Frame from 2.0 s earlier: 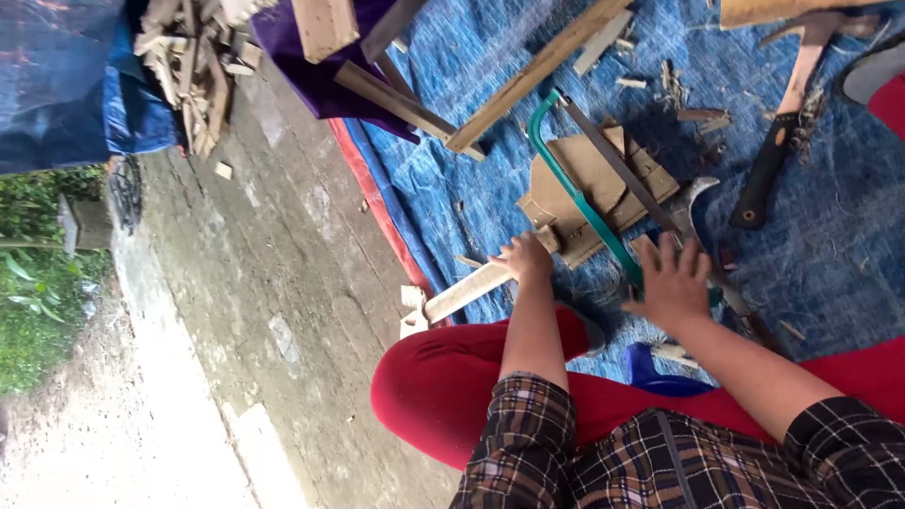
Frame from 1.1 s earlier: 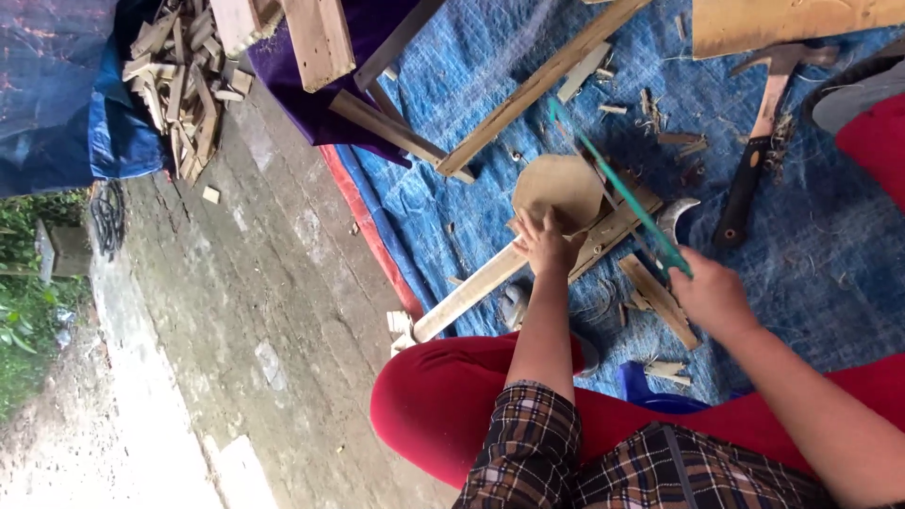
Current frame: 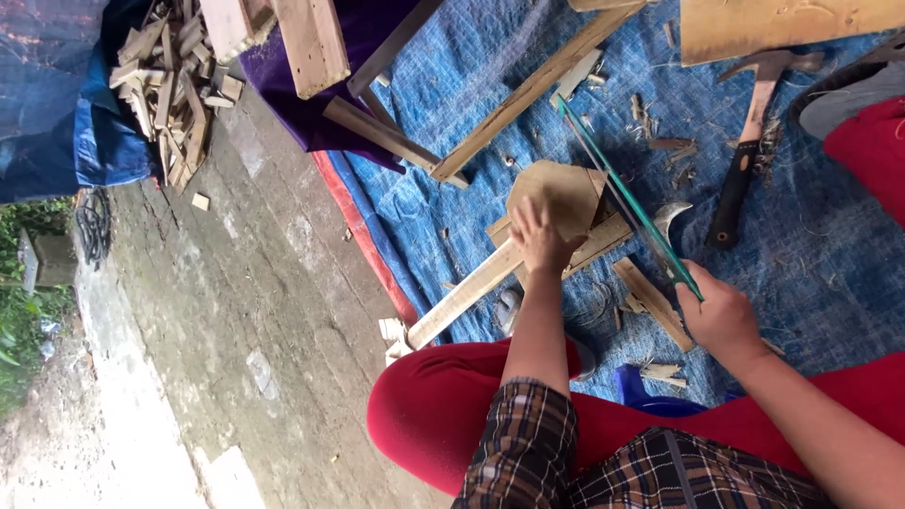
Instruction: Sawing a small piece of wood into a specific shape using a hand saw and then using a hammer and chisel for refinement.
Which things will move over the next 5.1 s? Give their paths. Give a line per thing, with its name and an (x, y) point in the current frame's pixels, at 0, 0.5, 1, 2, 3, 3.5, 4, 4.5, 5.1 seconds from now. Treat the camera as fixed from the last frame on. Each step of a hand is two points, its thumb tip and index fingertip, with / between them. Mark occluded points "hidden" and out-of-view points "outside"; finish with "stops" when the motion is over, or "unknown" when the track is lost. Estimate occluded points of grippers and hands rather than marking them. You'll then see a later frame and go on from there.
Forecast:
green hacksaw: (628, 201) (629, 209) (635, 223) (629, 221) (633, 221) (623, 213) (628, 213) (633, 211) (640, 219)
left hand: (585, 236)/(537, 194) (599, 230)/(557, 182) (606, 234)/(559, 183) (591, 234)/(555, 187) (591, 237)/(565, 186) (591, 246)/(564, 190) (586, 237)/(564, 184) (588, 222)/(571, 178) (580, 194)/(568, 183)
right hand: (685, 289)/(685, 262) (689, 306)/(691, 277) (684, 305)/(690, 284) (678, 297)/(677, 276) (676, 301)/(681, 281) (667, 285)/(666, 270) (663, 309)/(674, 293) (671, 305)/(684, 295) (694, 315)/(707, 308)

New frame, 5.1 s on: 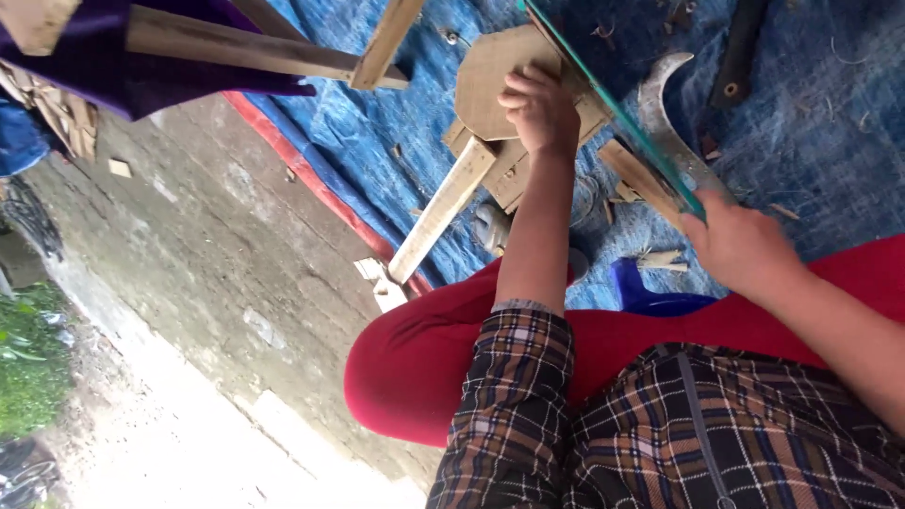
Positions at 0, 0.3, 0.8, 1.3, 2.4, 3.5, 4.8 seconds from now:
green hacksaw: (617, 110) (593, 74) (563, 54) (567, 50) (609, 127) (588, 115) (605, 140)
octagonal wooden board: (509, 82) (511, 78) (511, 84) (509, 92) (501, 98) (500, 106) (492, 115)
left hand: (542, 88)/(525, 78) (549, 89)/(526, 73) (541, 93)/(527, 68) (542, 98)/(526, 72) (535, 103)/(515, 86) (534, 113)/(518, 87) (526, 109)/(505, 94)
right hand: (690, 217)/(704, 204) (652, 176)/(668, 158) (633, 167)/(651, 157) (625, 149)/(643, 144) (675, 226)/(690, 200) (641, 204)/(653, 196) (669, 224)/(673, 206)

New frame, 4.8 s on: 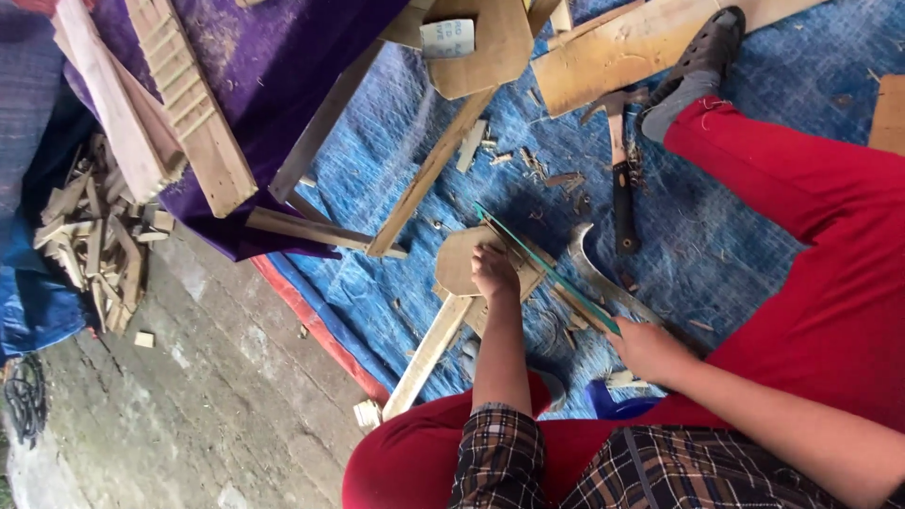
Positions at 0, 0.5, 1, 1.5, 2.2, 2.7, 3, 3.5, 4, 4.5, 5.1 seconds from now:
green hacksaw: (552, 273) (526, 257) (518, 229) (520, 223) (540, 226) (524, 215) (564, 255) (546, 239) (547, 232) (549, 248) (538, 233)
octagonal wooden board: (471, 260) (473, 262) (481, 253) (481, 255) (486, 239) (486, 240) (486, 243) (486, 243) (486, 242) (485, 245) (492, 247)
left hand: (497, 255)/(480, 245) (505, 253)/(487, 249) (504, 254)/(498, 250) (505, 252)/(495, 247) (512, 251)/(501, 228) (510, 249)/(501, 228) (510, 244)/(498, 230) (509, 244)/(495, 224) (515, 248)/(500, 229) (527, 243)/(495, 230) (523, 252)/(512, 232)
right hand: (610, 332)/(613, 320) (564, 305)/(567, 292) (566, 293)/(583, 296) (566, 273)/(580, 278) (589, 278)/(593, 273) (575, 285)/(591, 282) (629, 334)/(641, 331) (603, 308)/(604, 297) (590, 283)/(600, 301) (613, 315)/(615, 318) (593, 290)/(600, 287)

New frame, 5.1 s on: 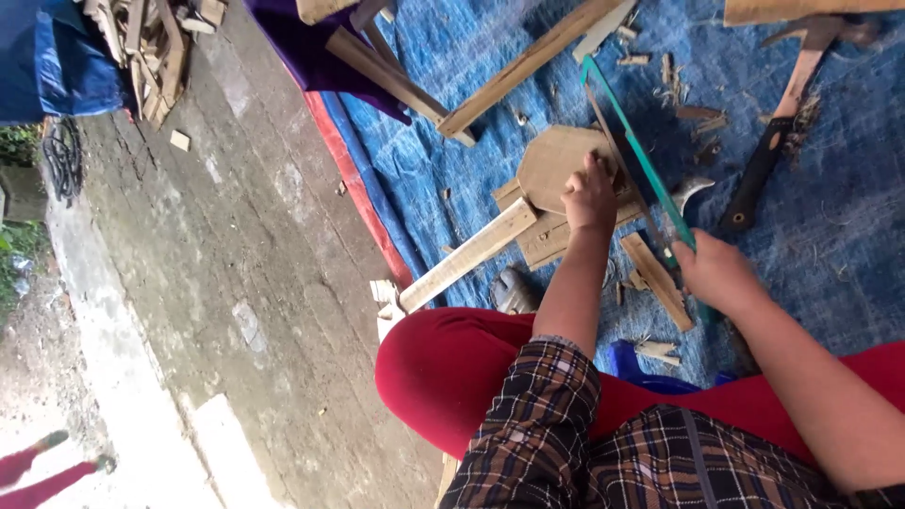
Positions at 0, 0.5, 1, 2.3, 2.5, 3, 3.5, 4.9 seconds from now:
green hacksaw: (641, 167) (632, 168) (628, 153) (649, 162) (650, 183) (648, 180) (642, 171) (616, 164)
left hand: (599, 186)/(595, 159) (605, 195)/(582, 156) (600, 202)/(584, 161) (591, 190)/(591, 153) (590, 188)/(592, 149) (591, 188)/(590, 152) (588, 194)/(590, 156) (586, 205)/(584, 168)
right hand: (683, 249)/(686, 248) (655, 265)/(672, 218) (667, 237)/(668, 206) (694, 243)/(690, 222) (693, 279)/(694, 252) (694, 281)/(691, 250) (676, 266)/(679, 236) (652, 259)/(662, 244)

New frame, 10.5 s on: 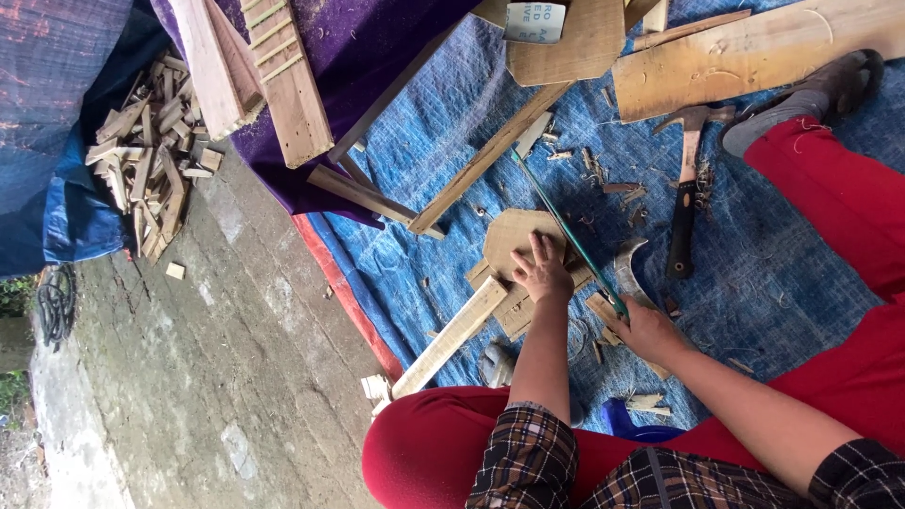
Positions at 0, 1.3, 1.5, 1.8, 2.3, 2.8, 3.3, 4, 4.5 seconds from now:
green hacksaw: (568, 233) (549, 257) (556, 259) (566, 255) stops
bunch of wooden-handled chisels: hidden hidden hidden hidden hidden (804, 57) (753, 88) (655, 170) (672, 190)
left hand: (554, 272)/(545, 238) (553, 270)/(534, 248) (551, 270)/(525, 249) (545, 273)/(523, 250) (542, 275)/(524, 255) (546, 271)/(521, 254) (544, 271)/(521, 252) (551, 274)/(530, 250) (536, 261)/(532, 249)
right hand: (615, 318)/(623, 296) (594, 343)/(598, 303) (605, 333)/(610, 300) (650, 253)/(651, 243) (815, 125)/(795, 132) (851, 57)/(797, 72) (771, 51)/(764, 64) (657, 180)/(647, 183) (672, 228)/(705, 207)

